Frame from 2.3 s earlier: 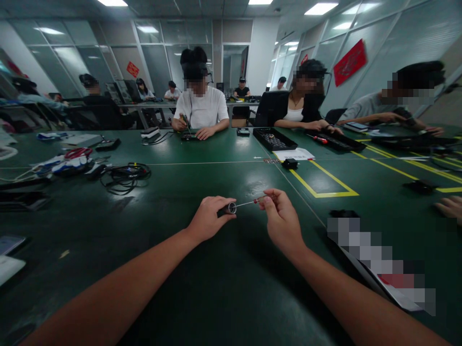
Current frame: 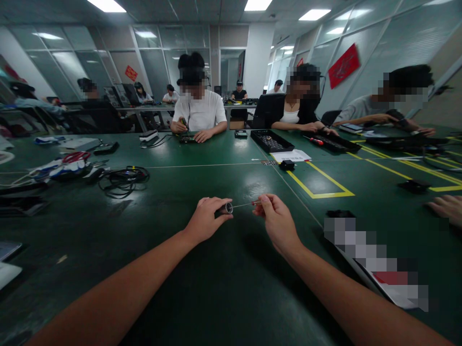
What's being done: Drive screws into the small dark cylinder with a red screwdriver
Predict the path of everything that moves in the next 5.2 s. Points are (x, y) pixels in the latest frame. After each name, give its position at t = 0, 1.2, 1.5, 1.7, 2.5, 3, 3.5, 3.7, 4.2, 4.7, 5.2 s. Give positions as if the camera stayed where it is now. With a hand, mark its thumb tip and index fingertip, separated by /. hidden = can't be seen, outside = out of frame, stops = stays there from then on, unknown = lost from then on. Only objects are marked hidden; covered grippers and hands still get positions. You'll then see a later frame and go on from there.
right hand: (260, 194)/(256, 200) (263, 193)/(261, 202) (261, 193)/(258, 200) (261, 194)/(257, 199) (253, 202)/(249, 203) (252, 202)/(249, 203) (253, 201)/(250, 202) (252, 202)/(249, 202) (255, 200)/(252, 201) (253, 199)/(251, 201) (260, 197)/(253, 203)

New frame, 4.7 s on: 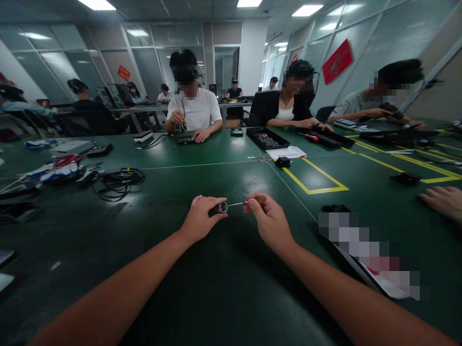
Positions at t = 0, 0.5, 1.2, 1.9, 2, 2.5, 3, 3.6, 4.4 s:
left hand: (225, 214)/(227, 200) (225, 216)/(228, 203) (226, 216)/(228, 202) (225, 216)/(228, 201) (226, 216)/(228, 201) (225, 216)/(227, 202) (224, 213)/(226, 199) (221, 210)/(223, 197) (225, 216)/(223, 215)
right hand: (249, 198)/(247, 199) (255, 195)/(249, 202) (254, 194)/(250, 196) (255, 192)/(252, 197) (255, 192)/(251, 198) (256, 193)/(252, 194) (255, 193)/(252, 199) (261, 191)/(257, 196) (261, 189)/(257, 195)

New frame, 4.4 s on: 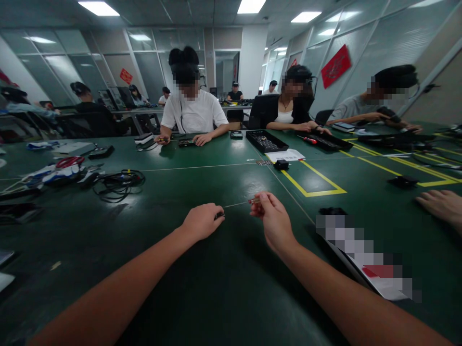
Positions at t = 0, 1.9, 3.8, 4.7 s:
small dark cylinder with metal end: (218, 214) hidden (52, 217) (210, 202)
small red screwdriver: (250, 202) (248, 203) (247, 205) (247, 211)
right hand: (259, 192)/(255, 197) (256, 193)/(252, 199) (254, 193)/(249, 198) (248, 198)/(248, 207)

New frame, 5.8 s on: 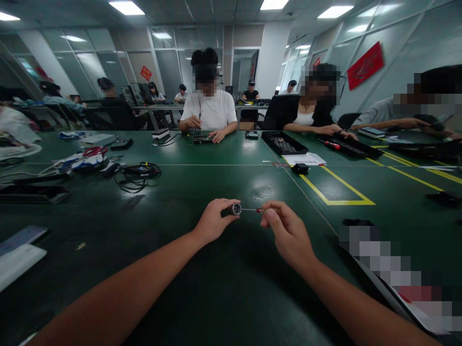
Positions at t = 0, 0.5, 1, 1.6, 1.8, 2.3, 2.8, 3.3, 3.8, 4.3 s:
small red screwdriver: (259, 210) (261, 212) (262, 211) (261, 210) (262, 208) (265, 206) (265, 205) (267, 206) (271, 202) (271, 201)
left hand: (238, 216)/(241, 203) (238, 217)/(242, 205) (238, 217)/(242, 205) (238, 216)/(241, 204) (238, 216)/(241, 203) (239, 216)/(242, 202) (237, 217)/(241, 204) (238, 219)/(240, 205) (233, 207)/(235, 198) (237, 223)/(238, 216)
right hand: (266, 208)/(260, 208) (272, 202)/(262, 207) (269, 204)/(263, 200) (271, 203)/(263, 202) (273, 201)/(264, 204) (276, 198)/(270, 203) (275, 197)/(271, 202) (275, 199)/(271, 203) (280, 195)/(276, 199) (281, 196)/(276, 199)

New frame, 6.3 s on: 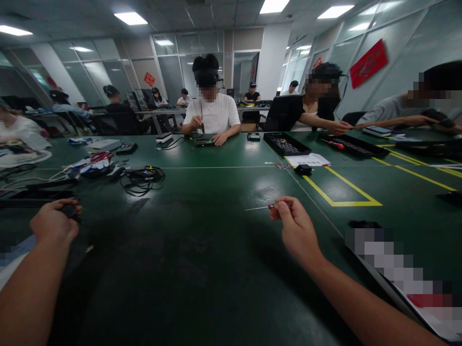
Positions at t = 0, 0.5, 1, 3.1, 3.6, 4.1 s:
small dark cylinder with metal end: (68, 211) (67, 211) (66, 210) (97, 209) (97, 208) (90, 209)

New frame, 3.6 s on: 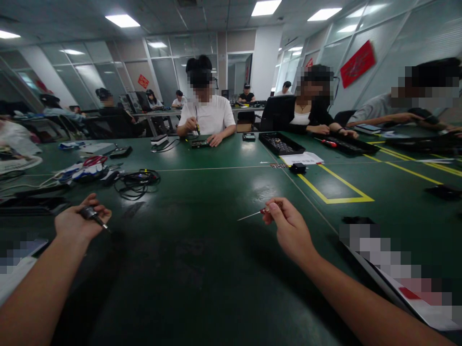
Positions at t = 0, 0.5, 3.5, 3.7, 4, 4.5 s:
small dark cylinder with metal end: (90, 213) (83, 215) hidden hidden (89, 211) (196, 207)
left hand: (88, 206)/(94, 196) (82, 208)/(83, 197) unknown

